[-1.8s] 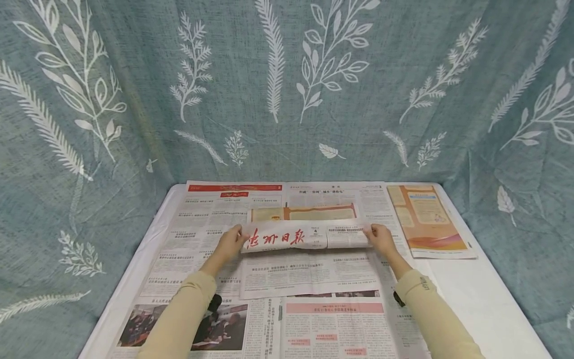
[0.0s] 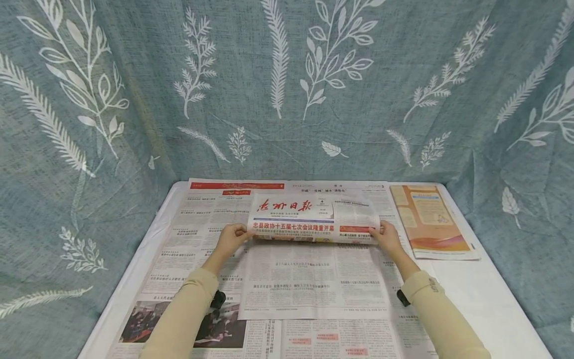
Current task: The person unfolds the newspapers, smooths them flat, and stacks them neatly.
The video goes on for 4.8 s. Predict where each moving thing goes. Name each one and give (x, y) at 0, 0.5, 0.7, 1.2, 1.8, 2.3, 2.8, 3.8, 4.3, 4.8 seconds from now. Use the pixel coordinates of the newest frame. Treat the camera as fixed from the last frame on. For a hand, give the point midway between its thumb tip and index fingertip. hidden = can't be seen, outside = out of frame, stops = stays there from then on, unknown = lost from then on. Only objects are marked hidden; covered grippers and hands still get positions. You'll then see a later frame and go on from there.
left hand: (243, 233) (239, 236) (239, 233) (240, 219) (246, 205) (278, 252) (278, 260) (283, 268) (288, 262) (289, 263)
right hand: (354, 225) (354, 226) (355, 230) (360, 230) (360, 218) (356, 212) (341, 227) (359, 236) (360, 241) (361, 244)

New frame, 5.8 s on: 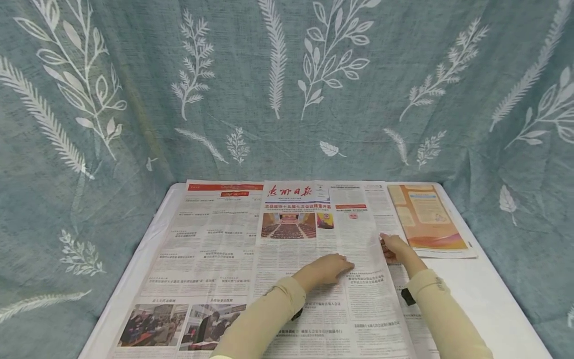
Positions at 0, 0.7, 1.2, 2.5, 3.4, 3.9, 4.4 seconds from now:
left hand: (335, 272) (353, 257) (343, 260) (334, 255) (296, 253) (276, 248) (276, 248)
right hand: (363, 239) (352, 241) (349, 240) (356, 241) (361, 241) (363, 239) (334, 242)

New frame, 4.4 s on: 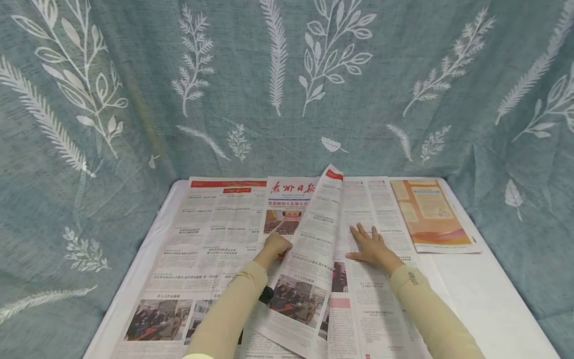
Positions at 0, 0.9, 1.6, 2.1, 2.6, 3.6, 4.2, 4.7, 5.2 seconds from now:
newspaper with red masthead: (327, 249) (318, 250) (310, 250) (300, 249) (296, 248) (296, 249) (290, 249) (283, 249) (285, 249)
left hand: (278, 244) (250, 249) (224, 250) (201, 253) (219, 231) (244, 258) (223, 258) (207, 260) unknown

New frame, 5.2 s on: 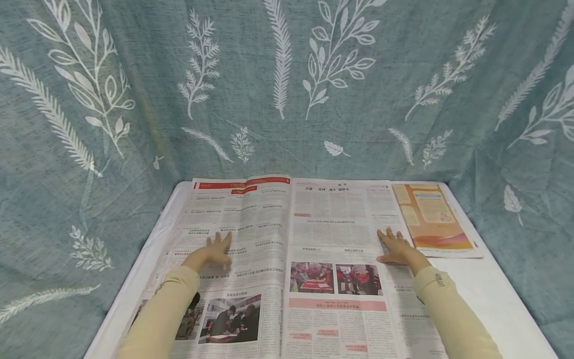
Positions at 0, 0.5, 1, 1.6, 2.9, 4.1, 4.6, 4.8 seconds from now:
right hand: (362, 243) (345, 243) (347, 242) (346, 241) (351, 238) (399, 237) (404, 228) (404, 227)

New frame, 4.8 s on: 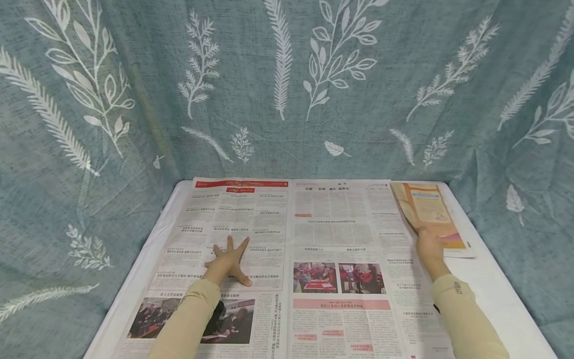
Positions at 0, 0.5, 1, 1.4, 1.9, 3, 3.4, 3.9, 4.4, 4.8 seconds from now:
orange folded newspaper: (430, 218) (417, 215) (400, 212) (382, 210) (362, 209) (332, 217) stops
left hand: (239, 257) (239, 258) (240, 258) (239, 258) (239, 258) (239, 259) (238, 258) (240, 260) (281, 250) (300, 249)
right hand: (405, 232) (395, 228) (379, 225) (362, 220) (342, 217) (297, 239) (295, 248) (297, 243) (317, 235) (332, 230)

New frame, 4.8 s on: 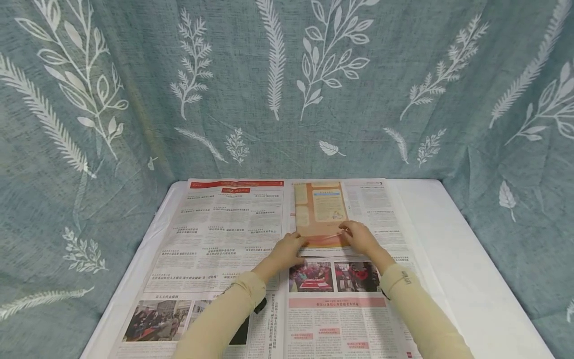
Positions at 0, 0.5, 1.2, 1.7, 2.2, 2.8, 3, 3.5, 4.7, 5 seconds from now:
orange folded newspaper: (325, 216) (325, 217) (324, 216) (324, 214) (324, 217) (315, 214) (313, 215) (300, 215) stops
left hand: (296, 248) (297, 246) (299, 245) (299, 237) (293, 228) (282, 237) (278, 238) (265, 229) (230, 234) (239, 241)
right hand: (327, 228) (344, 227) (346, 232) (348, 235) (343, 235) stops

